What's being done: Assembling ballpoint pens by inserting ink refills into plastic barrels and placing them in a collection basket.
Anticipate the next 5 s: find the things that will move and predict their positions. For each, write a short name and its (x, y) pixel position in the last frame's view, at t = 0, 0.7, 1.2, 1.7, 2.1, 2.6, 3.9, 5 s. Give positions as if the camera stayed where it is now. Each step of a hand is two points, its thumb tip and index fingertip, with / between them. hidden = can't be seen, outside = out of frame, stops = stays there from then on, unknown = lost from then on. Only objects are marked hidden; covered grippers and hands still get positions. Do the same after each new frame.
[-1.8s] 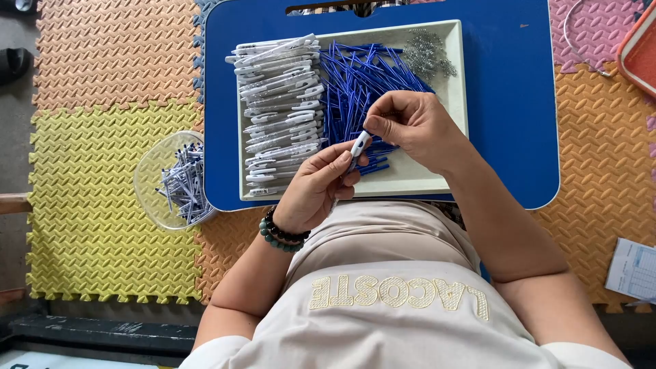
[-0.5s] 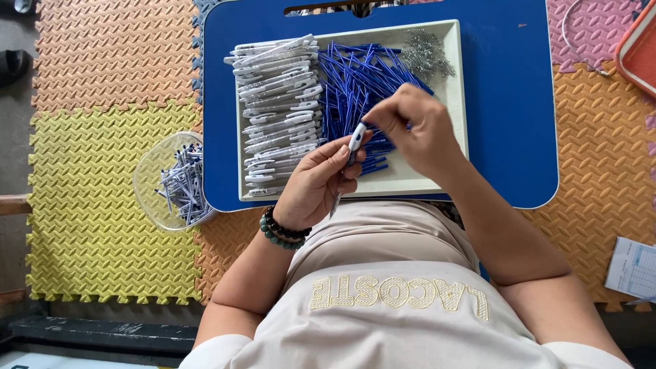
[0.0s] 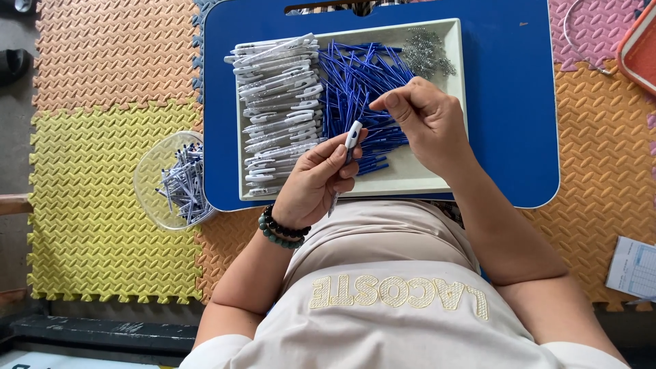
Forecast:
white pen with blue refill: (346, 158) (350, 160) (356, 157) (329, 147) (173, 126) hidden hidden hidden
white pen barrel: hidden hidden hidden hidden hidden hidden (338, 149) (375, 154)
left hand: (341, 148)/(357, 130) (345, 151)/(361, 133) (354, 165)/(365, 140) (328, 158)/(334, 125) (185, 149)/(168, 122) (233, 152)/(233, 138) (326, 132)/(329, 108) (370, 160)/(375, 138)
right hand: (389, 98)/(380, 109) (369, 114)/(368, 121) (375, 107)/(381, 115) (394, 88)/(384, 94) (432, 104)/(427, 83) (440, 108)/(443, 101) (426, 122)/(432, 113) (416, 108)/(413, 104)

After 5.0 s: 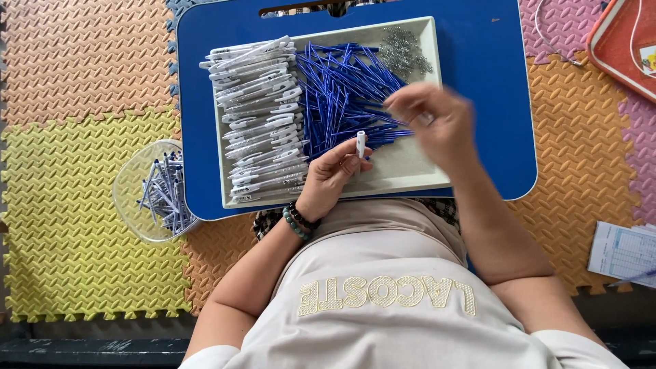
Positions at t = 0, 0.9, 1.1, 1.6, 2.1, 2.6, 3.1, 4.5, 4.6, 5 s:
thin blue ink refill: hidden (402, 80) (389, 67) (375, 89) (370, 97) hidden hidden hidden hidden hidden
short blue pen plunger: hidden hidden hidden hidden hidden (406, 87) (407, 89) (383, 95) (380, 99) (369, 109)
right hand: (396, 106)/(393, 102) (393, 101)/(395, 82) (387, 103)/(392, 80) (371, 115)/(374, 105) (368, 125)/(371, 114) (423, 86)/(419, 83) (417, 101)/(419, 96) (370, 108)/(381, 60) (374, 105)/(377, 62) (367, 110)/(365, 77)

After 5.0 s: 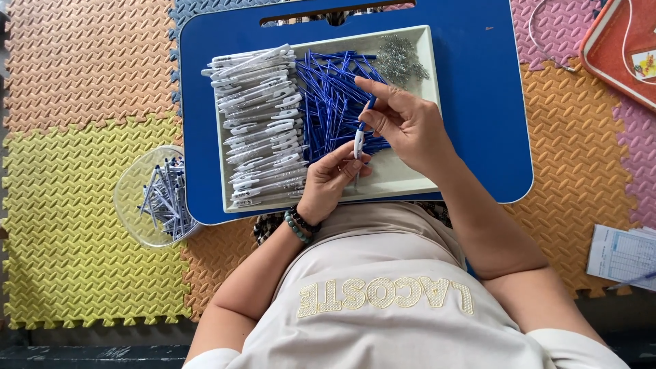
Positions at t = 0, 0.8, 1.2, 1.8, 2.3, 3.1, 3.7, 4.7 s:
white pen barrel: (358, 157) (357, 156) (355, 155) (337, 152) (158, 156) hidden hidden hidden
left hand: (357, 164)/(356, 139) (355, 162)/(355, 140) (352, 161)/(354, 141) (336, 154)/(339, 134) (152, 157)/(142, 144) (137, 175)/(112, 166) (276, 162)/(276, 156) (301, 162)/(304, 153)
right hand: (365, 112)/(363, 80) (366, 112)/(361, 111) (361, 118)/(359, 115) (375, 106)/(369, 99) (422, 92)/(420, 93) (426, 95)/(425, 91) (419, 70)/(413, 60) (402, 72)/(403, 61)

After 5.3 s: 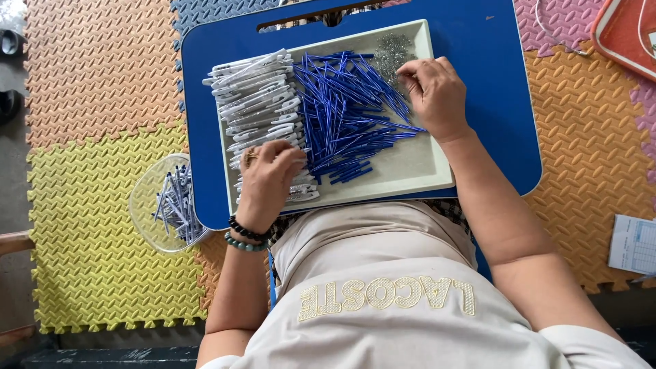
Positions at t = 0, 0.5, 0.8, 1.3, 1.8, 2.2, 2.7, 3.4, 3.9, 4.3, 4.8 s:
white pen barrel: hidden (336, 162) (366, 154) (342, 168) (350, 162) (354, 165) (346, 157) (346, 154) (359, 157) (360, 156) (364, 158)
thin blue ink refill: hidden hidden hidden hidden hidden hidden (393, 125) (390, 126) (386, 120) (388, 119) (374, 128)
left hand: (303, 163)/(305, 156) (334, 160)/(333, 148) (369, 166)/(369, 140) (347, 169)/(341, 147) (360, 165)/(358, 143) (363, 169)/(358, 144) (352, 170)/(349, 144) (353, 170)/(348, 143) (358, 176)/(355, 151) (358, 175)/(356, 150) (361, 179)/(362, 155)
right hand: (401, 73)/(400, 71) (404, 73)/(400, 64) (378, 101)/(383, 92) (362, 153)/(363, 147) (360, 148)/(365, 138) (356, 152)/(360, 146) (409, 112)/(409, 111) (408, 130)/(408, 126) (397, 110)/(397, 111) (398, 109)/(397, 111) (385, 112)/(370, 121)

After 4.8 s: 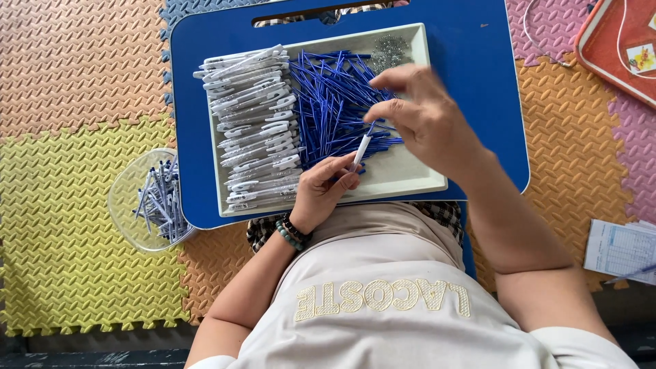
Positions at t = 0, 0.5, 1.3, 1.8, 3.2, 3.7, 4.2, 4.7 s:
white pen barrel: (359, 157) (337, 153) (349, 162) (350, 161) (346, 159) (345, 156) (345, 160) (335, 151)
left hand: (355, 179)/(357, 154) (341, 170)/(339, 148) (352, 177)/(349, 152) (351, 176)/(349, 150) (345, 171)/(347, 146) (343, 169)/(343, 144) (343, 171)/(344, 146) (333, 164)/(337, 140)
right hand: (382, 112)/(368, 120) (372, 117)/(366, 116) (354, 132)/(351, 99) (351, 126)/(351, 107) (351, 126)/(346, 125) (352, 116)/(346, 121) (350, 127)/(354, 138) (363, 105)/(361, 106)

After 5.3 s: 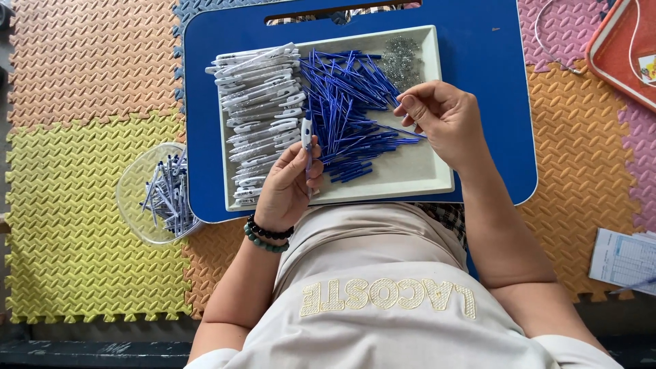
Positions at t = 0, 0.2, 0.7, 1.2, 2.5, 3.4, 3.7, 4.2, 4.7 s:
white pen barrel: (308, 154) (245, 143) (124, 181) hidden hidden hidden hidden hidden hidden
thin blue ink refill: (401, 131) (401, 131) (401, 131) (401, 131) hidden (393, 126) (401, 124) (395, 130) (389, 123)
left hand: (304, 151)/(315, 136) (255, 145)/(250, 133) (126, 186)/(107, 181) (258, 159)/(265, 154) (357, 168)/(357, 147) (356, 167)/(356, 147) (358, 168)/(359, 149) (354, 169)/(358, 151) (360, 176)/(362, 157)
right hand: (405, 98)/(401, 103) (412, 90)/(414, 93) (426, 89)/(424, 90) (423, 88)/(428, 93) (379, 128)/(371, 132) (406, 133)/(408, 129) (410, 131)/(415, 127) (414, 121)/(413, 123) (387, 123)/(387, 105)

